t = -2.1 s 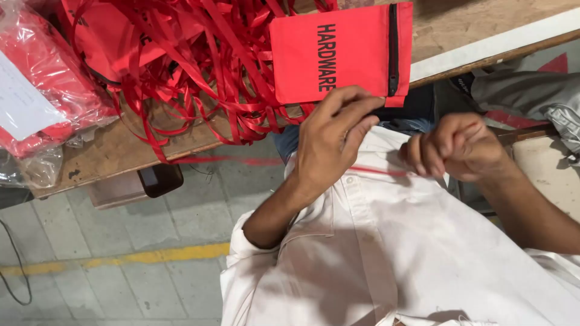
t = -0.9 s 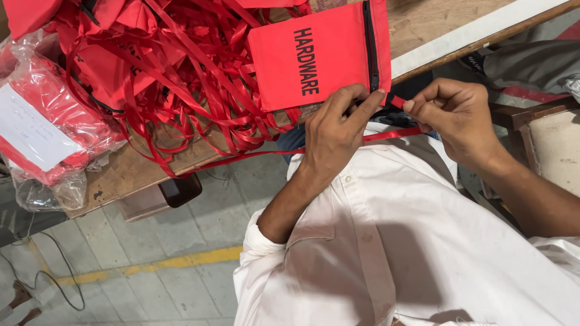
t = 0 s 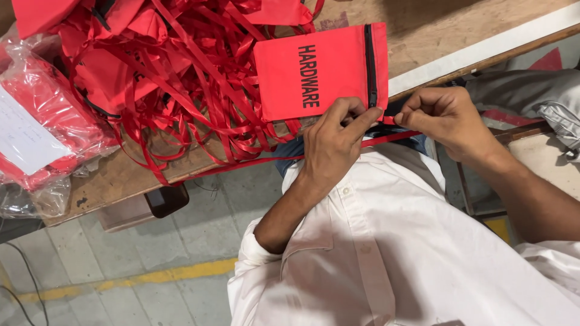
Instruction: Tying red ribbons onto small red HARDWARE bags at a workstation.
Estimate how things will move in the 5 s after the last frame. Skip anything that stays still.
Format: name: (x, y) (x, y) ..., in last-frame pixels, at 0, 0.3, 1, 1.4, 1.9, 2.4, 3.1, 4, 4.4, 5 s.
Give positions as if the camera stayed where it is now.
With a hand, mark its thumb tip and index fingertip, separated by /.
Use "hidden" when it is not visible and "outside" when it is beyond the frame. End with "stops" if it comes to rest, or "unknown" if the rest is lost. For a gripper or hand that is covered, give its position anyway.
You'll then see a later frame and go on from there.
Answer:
red HARDWARE zipper bag: (321, 72) (319, 73) (317, 76) (317, 76) (319, 73) (319, 74) (318, 74) (311, 68) (310, 61) (366, 54)
long red satin ribbon: (390, 138) (387, 137) (380, 143) (377, 139) (374, 136) (374, 132) (362, 123) (358, 119) (351, 115) (346, 141)
left hand: (367, 122)/(378, 108) (373, 125)/(375, 110) (368, 125)/(371, 111) (360, 123)/(371, 113) (361, 130)/(356, 109) (364, 127)/(365, 111) (352, 124)/(351, 116) (378, 145)/(358, 117) (356, 133)/(344, 110) (313, 153)/(325, 145)
right hand: (406, 115)/(402, 119) (405, 115)/(400, 116) (386, 118)/(382, 121) (396, 124)/(389, 111) (395, 122)/(391, 112) (393, 120)/(389, 110) (363, 139)/(360, 112) (360, 110)/(364, 107) (356, 112)/(351, 108) (404, 155)/(402, 139)

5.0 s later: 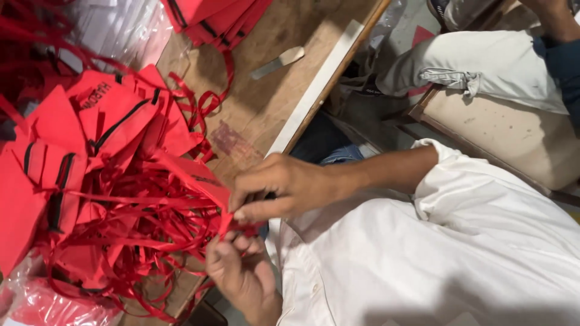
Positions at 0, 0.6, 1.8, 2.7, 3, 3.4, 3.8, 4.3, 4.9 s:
red HARDWARE zipper bag: (195, 179) (228, 185) (153, 236) (176, 228) (167, 260) (169, 255) (171, 232) (174, 236) (190, 230)
long red satin ribbon: (224, 228) (218, 270) (168, 293) (201, 248) (210, 242) (200, 239) (196, 241) (202, 235) (213, 230)
left hand: (223, 246)/(231, 234) (204, 288)/(212, 277) (208, 265)/(187, 271) (200, 248)/(170, 258) (206, 249)/(184, 257) (199, 243)/(193, 241) (198, 250)/(204, 238) (205, 248)/(205, 234) (204, 246)/(208, 234)
right hand: (243, 218)/(238, 209) (234, 250)/(220, 249) (198, 264)/(173, 274) (200, 236)/(198, 229) (210, 226)/(216, 230) (207, 245)/(186, 234) (197, 250)/(182, 249) (208, 220)/(188, 231) (238, 213)/(219, 220)

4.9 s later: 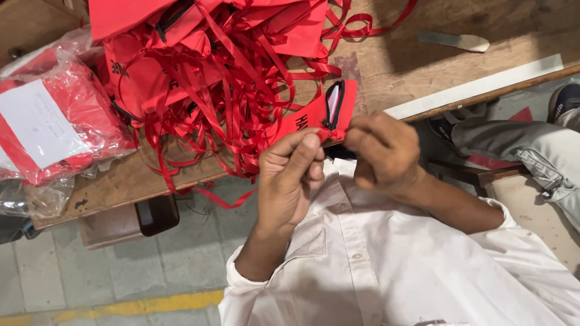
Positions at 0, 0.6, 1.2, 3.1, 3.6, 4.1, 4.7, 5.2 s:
red HARDWARE zipper bag: (310, 118) (306, 108) (305, 109) (299, 109) (267, 120) (273, 117) (293, 111) (302, 114)
long red satin ribbon: (330, 136) (343, 131) (350, 124) (336, 121) (329, 123) (318, 126) (326, 137) (327, 141)
left hand: (309, 142)/(318, 135) (316, 141)/(317, 134) (334, 155)/(328, 145) (316, 155)/(311, 138) (323, 159)/(321, 143) (321, 154)/(319, 136) (322, 144)/(323, 137) (315, 142)/(328, 141)
right hand: (362, 142)/(354, 133) (357, 120)/(363, 125) (361, 107)/(365, 113) (366, 112)/(364, 121) unknown

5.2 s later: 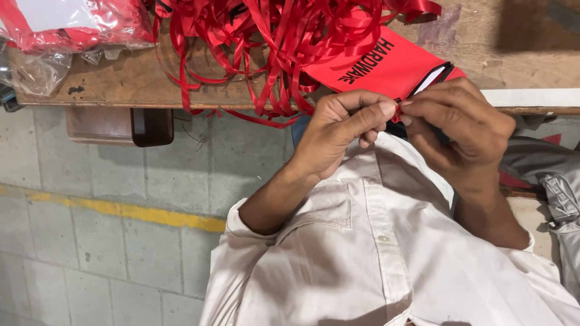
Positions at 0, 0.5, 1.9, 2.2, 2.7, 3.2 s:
long red satin ribbon: (397, 110) (406, 115) (383, 77) (405, 104) (363, 141) (398, 148)
metal blade with taped handle: (565, 14) (565, 14) hidden outside (433, 117) (406, 153)
left hand: (381, 107)/(393, 111) (391, 116)/(397, 110) (370, 101)/(365, 92) (394, 118)/(397, 112) (359, 155)/(357, 146) (386, 159)/(386, 110)
right hand: (407, 111)/(408, 101) (420, 106)/(422, 100) unknown

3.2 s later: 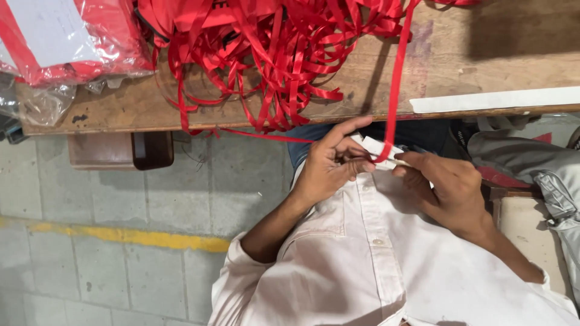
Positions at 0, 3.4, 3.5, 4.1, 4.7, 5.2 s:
red HARDWARE zipper bag: hidden hidden hidden hidden (429, 39) (417, 51)
long red satin ribbon: (382, 156) (388, 161) (392, 163) (393, 166) (393, 166) (407, 161)
metal blade with taped handle: (390, 159) outside (522, 4) outside outside hidden
left hand: (372, 167)/(369, 121) (385, 156)/(385, 151) (388, 159)/(387, 152) (387, 162)/(387, 155) (386, 162)/(387, 155) (396, 162)/(396, 155)
right hand: (403, 169)/(402, 155) outside (507, 30)/(522, 20) unknown

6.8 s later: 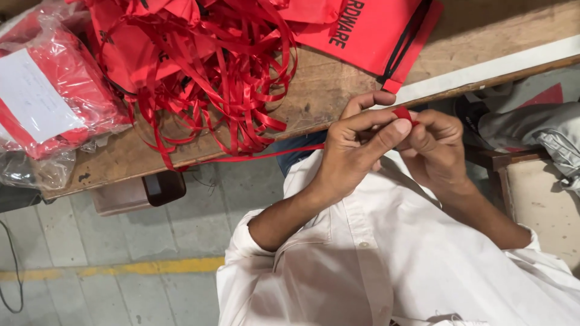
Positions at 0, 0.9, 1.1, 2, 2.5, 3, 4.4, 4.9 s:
red HARDWARE zipper bag: (370, 32) (371, 25) (373, 25) (384, 64) (386, 64) stops
long red satin ribbon: (402, 116) (395, 135) (392, 135) (401, 141) (403, 141) (392, 162) (391, 144) (388, 145)
left hand: (398, 129)/(404, 119) (385, 92)/(398, 71) (390, 89)/(397, 74) (387, 129)/(392, 117) (391, 129)/(393, 118) (388, 128)/(390, 117) stops
right hand: (422, 133)/(408, 119) (440, 91)/(434, 100) (440, 91)/(435, 101) (432, 97)/(422, 104) (433, 97)/(423, 105) (429, 146)/(421, 151) (417, 139)/(417, 143) (412, 134)/(409, 136)

